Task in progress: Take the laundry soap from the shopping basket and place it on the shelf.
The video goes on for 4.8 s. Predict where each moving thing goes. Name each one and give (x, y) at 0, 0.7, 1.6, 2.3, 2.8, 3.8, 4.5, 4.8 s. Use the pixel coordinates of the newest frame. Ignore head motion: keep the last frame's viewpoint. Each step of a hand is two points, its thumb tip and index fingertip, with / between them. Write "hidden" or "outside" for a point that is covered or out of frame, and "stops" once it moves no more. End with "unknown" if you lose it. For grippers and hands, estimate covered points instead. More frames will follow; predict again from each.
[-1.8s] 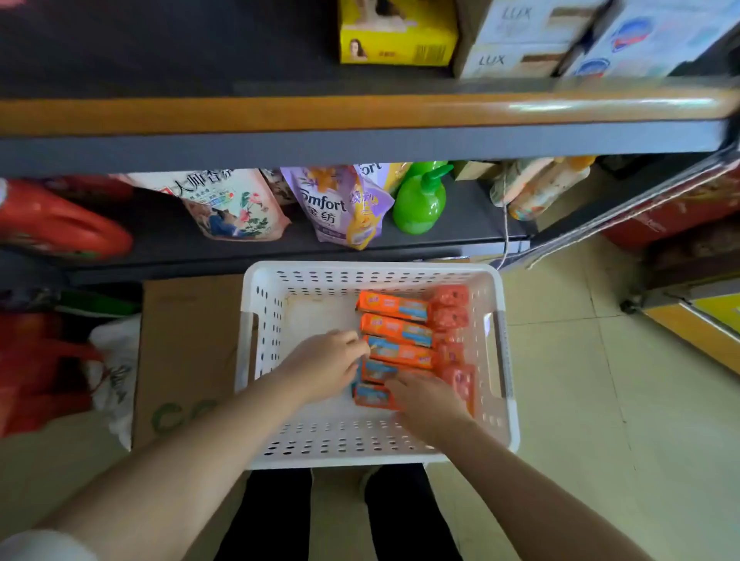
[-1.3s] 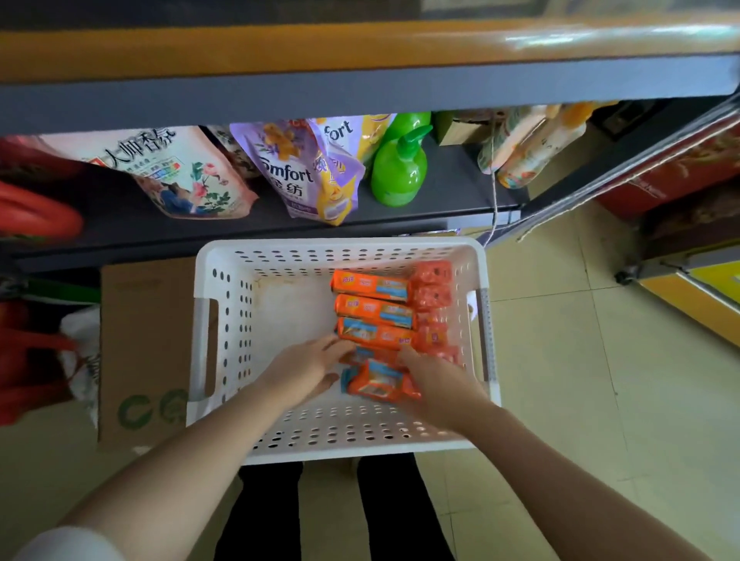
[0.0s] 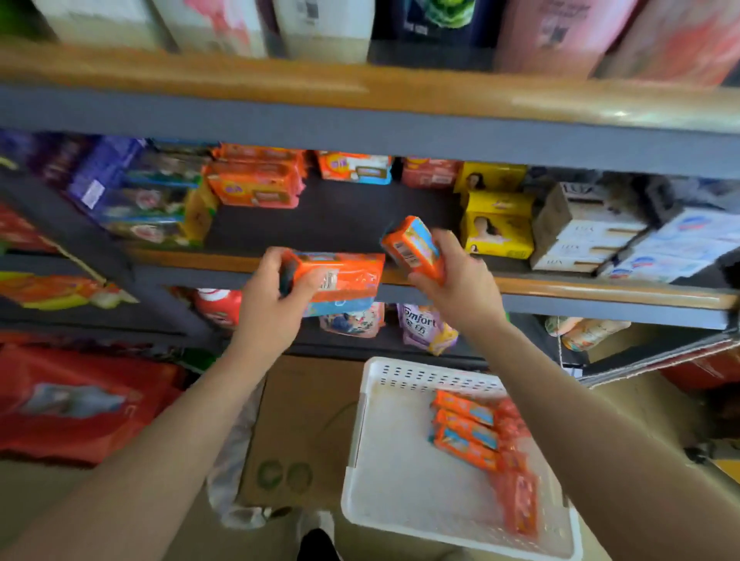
orange and blue soap pack: (414, 248) (361, 241) (367, 231) (388, 228) (369, 211) (381, 202) (364, 183) (356, 164)
orange and blue soap pack: (335, 282) (272, 269) (286, 272) (326, 249) (327, 243) (312, 219) (338, 224) (356, 203)
left hand: (323, 267)/(306, 266) (258, 256)/(252, 264) (279, 276)/(269, 253) (296, 267)/(310, 232) (310, 234)/(291, 222) (319, 207)/(325, 172) (321, 226)/(296, 218) (338, 203)/(318, 194)
right hand: (413, 268)/(425, 229) (363, 256)/(369, 224) (386, 226)/(357, 186) (382, 239)/(421, 217) (385, 229)/(405, 208) (390, 209)/(409, 178) (378, 191)/(388, 160) (364, 212)/(383, 169)

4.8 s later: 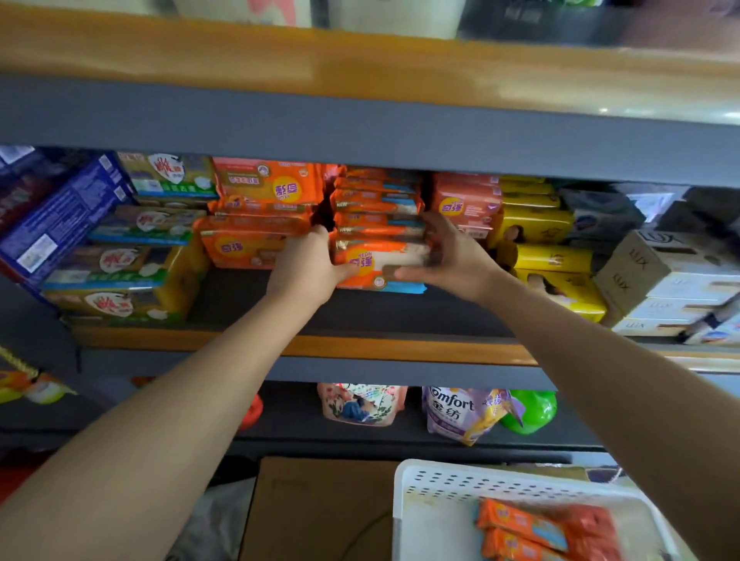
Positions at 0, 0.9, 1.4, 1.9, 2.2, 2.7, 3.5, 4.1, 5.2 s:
orange and blue soap pack: (379, 260) (372, 236) stops
orange and blue soap pack: outside outside outside outside outside outside (530, 534) (431, 298) (397, 301)
orange and blue soap pack: (523, 548) (523, 548) (523, 548) (523, 548) (531, 559) (482, 547) (455, 456) (347, 260) (362, 256)
left hand: (358, 261)/(333, 251) (462, 444)/(461, 450) (490, 558)/(505, 535) outside/(499, 547) outside/(497, 557) outside/(466, 538) (453, 461)/(432, 429) (337, 262)/(332, 236) (385, 352)/(368, 322)
right hand: (393, 270)/(410, 222) (577, 389)/(572, 385) outside outside outside outside (555, 554)/(532, 500) (444, 320)/(456, 270) (416, 314)/(394, 308)

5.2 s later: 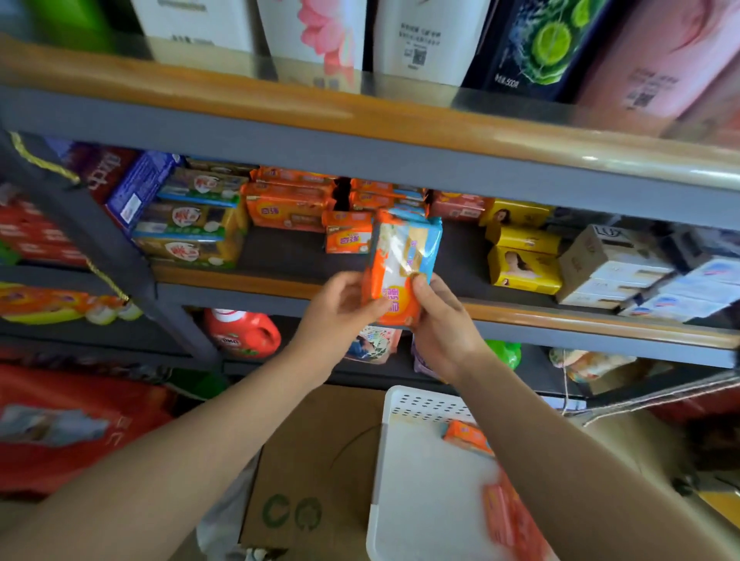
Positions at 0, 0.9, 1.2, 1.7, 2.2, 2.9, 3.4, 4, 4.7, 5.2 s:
orange and blue soap pack: (401, 266) (375, 247) (377, 244) (374, 252) (387, 238) stops
orange and blue soap pack: (468, 437) (468, 437) (468, 437) (468, 437) (468, 437) (481, 455) (441, 435) (394, 292) (380, 260) (392, 262)
pink soap bar: (497, 515) (497, 515) (497, 515) (497, 515) (497, 515) (497, 515) (478, 501) (455, 346) (474, 252) (454, 222)
left hand: (390, 301)/(380, 280) (352, 252)/(339, 227) (363, 247)/(349, 223) (356, 329)/(360, 323) (445, 452)/(449, 441) (458, 458)/(459, 438) (446, 438)/(433, 415) (390, 307)/(381, 273) (357, 270)/(355, 239) (372, 268)/(379, 250)
right hand: (414, 277)/(398, 271) (400, 250)/(409, 211) (403, 246)/(405, 214) (389, 256)/(406, 221) (526, 458)/(521, 450) (512, 503)/(500, 485) (481, 501)/(485, 489) (449, 336)/(455, 322) (466, 232)/(470, 224) (468, 226)/(466, 200)

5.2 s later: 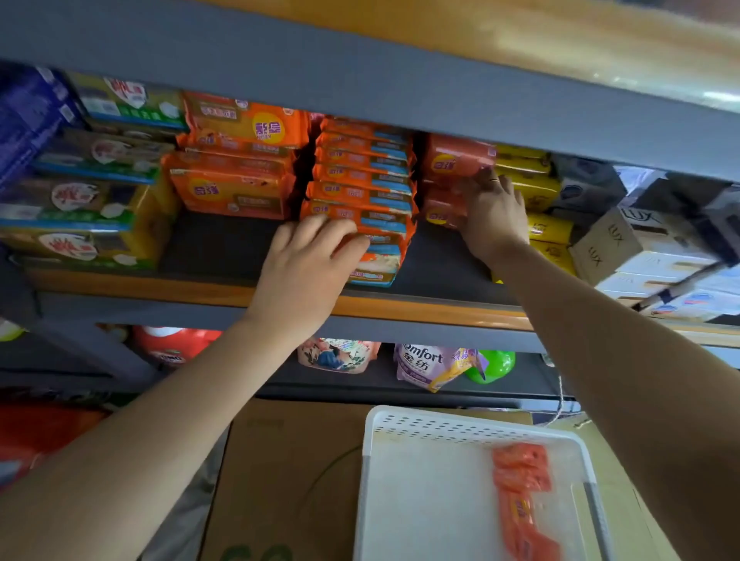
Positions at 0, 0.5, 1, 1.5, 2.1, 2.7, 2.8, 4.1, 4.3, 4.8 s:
orange and blue soap pack: (370, 257) (345, 256) stops
pink soap bar: (445, 206) (465, 198) stops
pink soap bar: (521, 478) (521, 478) (521, 478) (539, 479) (482, 470) (479, 410) (506, 363) (478, 214) (515, 216) (515, 216)
pink soap bar: (536, 547) (536, 547) (536, 547) outside (574, 530) (624, 442) (654, 418) (466, 241) (476, 240) (530, 243)
left hand: (345, 266)/(353, 241) (412, 369)/(427, 344) (475, 520)/(486, 504) (524, 482)/(526, 465) (485, 469)/(469, 459) (479, 408)/(475, 376) (501, 372)/(490, 327) (437, 205)/(427, 211) (458, 221)/(451, 229) (515, 415)/(505, 420)
right hand: (462, 211)/(458, 179) (542, 265)/(537, 255) outside/(535, 520) outside (564, 533)/(558, 509) (636, 423)/(543, 407) (660, 412)/(550, 382) (444, 245)/(472, 222) (461, 244)/(490, 211) (630, 367)/(625, 359)

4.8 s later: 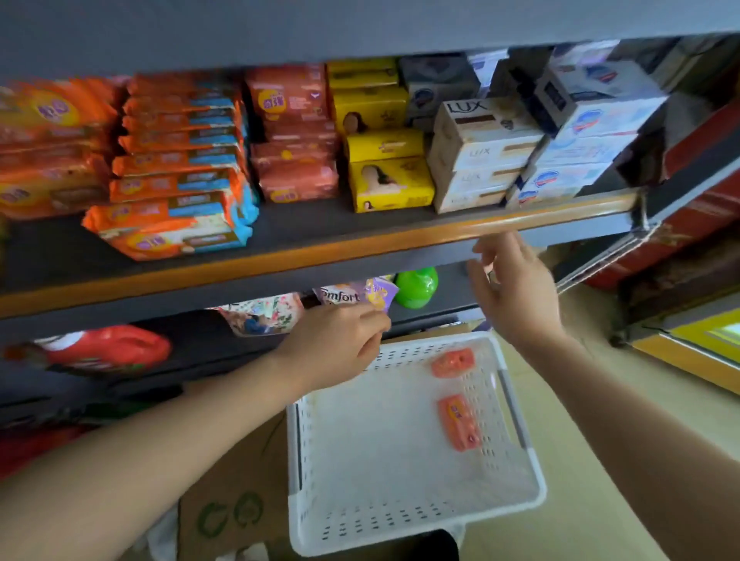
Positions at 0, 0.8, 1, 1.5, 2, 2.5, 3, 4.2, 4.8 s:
pink soap bar: (452, 362) (452, 362) (449, 359) (419, 375) (329, 252) (323, 180) (298, 184) (229, 173) (229, 173)
pink soap bar: (459, 422) (452, 433) (497, 398) (498, 370) (428, 265) (398, 192) (398, 187) (265, 198) (224, 204)
left hand: (376, 332)/(378, 338) (423, 380)/(431, 357) (448, 378)/(444, 359) (435, 376)/(423, 359) (355, 267)/(329, 239) (314, 204)/(311, 153) (306, 197)/(325, 126) (251, 195)/(263, 160) (224, 237)/(195, 143)
right hand: (472, 260)/(473, 253) (440, 443)/(456, 415) (485, 406)/(485, 374) (473, 384)/(484, 341) (419, 269)/(418, 235) (391, 215)/(392, 172) (397, 213)/(393, 168) (296, 226)/(313, 166) (259, 244)/(243, 137)

